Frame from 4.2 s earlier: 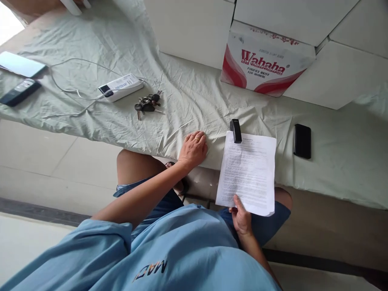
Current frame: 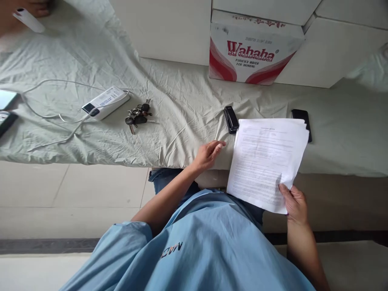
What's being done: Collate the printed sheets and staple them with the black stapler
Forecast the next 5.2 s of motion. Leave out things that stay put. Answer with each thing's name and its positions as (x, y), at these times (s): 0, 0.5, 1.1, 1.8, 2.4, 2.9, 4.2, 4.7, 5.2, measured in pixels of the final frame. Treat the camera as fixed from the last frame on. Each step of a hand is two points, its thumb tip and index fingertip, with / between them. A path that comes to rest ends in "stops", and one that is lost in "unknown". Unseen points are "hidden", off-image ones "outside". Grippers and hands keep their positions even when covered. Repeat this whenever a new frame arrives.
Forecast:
stack of white printed sheets: (267, 164) (270, 163) (244, 161) (248, 149) (241, 155) (240, 155) (237, 158) stops
left hand: (222, 143)/(225, 145) (220, 147)/(226, 148) (225, 152)/(223, 150) (226, 145)/(211, 149) (224, 143)/(207, 150) (222, 143)/(206, 149) (218, 140)/(212, 148) stops
right hand: (280, 184)/(276, 181) (275, 191)/(273, 186) (259, 179)/(255, 175) (262, 168)/(261, 165) (267, 144)/(267, 149) (262, 145)/(266, 143) (264, 148)/(264, 155) (265, 146)/(264, 150) (263, 143)/(263, 147)

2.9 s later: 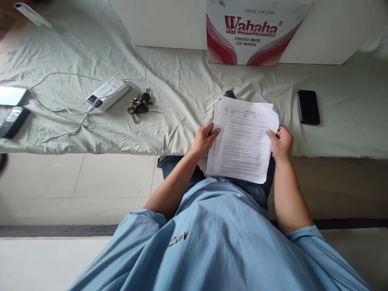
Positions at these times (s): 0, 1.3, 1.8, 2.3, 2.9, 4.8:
stack of white printed sheets: (242, 140) (239, 143) (239, 142) (239, 141) (239, 141) (264, 127)
left hand: (223, 127)/(208, 135) (219, 124)/(214, 134) (219, 125)/(213, 134) (220, 124)/(212, 135) (222, 125)/(210, 135) (226, 118)/(220, 125)
right hand: (266, 129)/(270, 128) (267, 132)/(269, 140) (268, 129)/(268, 135) (267, 126)/(267, 132) (271, 135)/(271, 135) (276, 155)/(276, 150)

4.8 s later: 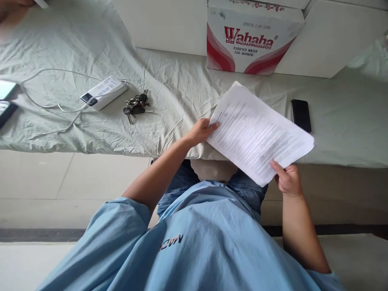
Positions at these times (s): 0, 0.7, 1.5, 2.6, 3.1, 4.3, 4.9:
stack of white printed sheets: (258, 134) (260, 153) (266, 151) (258, 152) (282, 154) (232, 145) (236, 146)
left hand: (222, 124)/(216, 130) (220, 126)/(223, 117) (218, 125)/(229, 120) (221, 126)/(232, 118) (218, 123)/(224, 118) (213, 132)/(215, 129) (212, 130)/(219, 133)
right hand: (269, 161)/(270, 156) (256, 174)/(260, 167) (259, 172)/(266, 164) (253, 171)/(256, 167) (274, 178)/(275, 173) (256, 134)/(262, 144) (264, 134)/(266, 144)

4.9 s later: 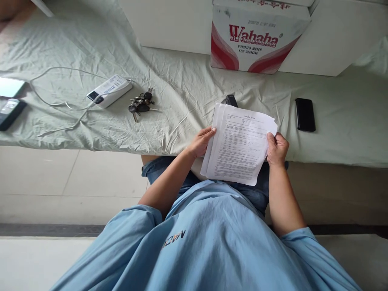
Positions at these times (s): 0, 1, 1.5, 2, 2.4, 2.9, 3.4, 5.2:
stack of white printed sheets: (239, 145) (239, 143) (239, 143) (237, 144) (236, 144) (235, 142) (235, 140) (265, 131)
right hand: (268, 133)/(270, 142) (268, 133)/(267, 145) (271, 133)/(271, 134) (269, 131)/(269, 136) (268, 131)/(269, 135) (275, 140)/(273, 144) (252, 171)/(254, 164) unknown

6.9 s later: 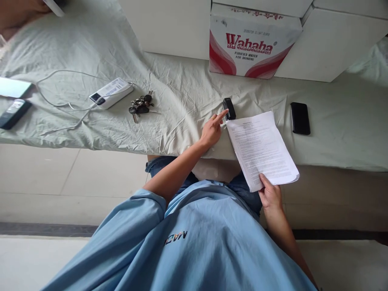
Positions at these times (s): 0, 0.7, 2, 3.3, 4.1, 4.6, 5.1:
stack of white printed sheets: (262, 150) (260, 152) (240, 134) (238, 141) stops
left hand: (222, 127)/(229, 113) (223, 129)/(234, 118) (217, 131)/(215, 138) (214, 124)/(203, 136) (217, 130)/(205, 137) (218, 130)/(206, 137) (222, 135)/(212, 136)
right hand: (259, 173)/(264, 167) (255, 171)/(260, 165) (280, 157)/(268, 147) (266, 133)/(264, 136) (268, 132)/(268, 137) stops

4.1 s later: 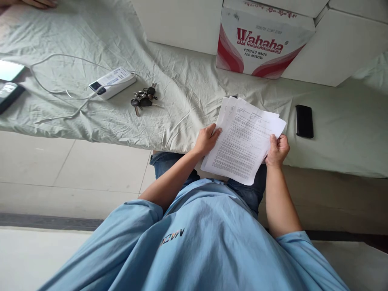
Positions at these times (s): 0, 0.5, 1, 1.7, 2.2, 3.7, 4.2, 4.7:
left hand: (221, 129)/(209, 135) (223, 128)/(210, 135) (226, 134)/(216, 134) (224, 134)/(219, 133) (223, 134)/(216, 134) (222, 133)/(217, 131) (222, 132)/(217, 130) (222, 132)/(219, 127)

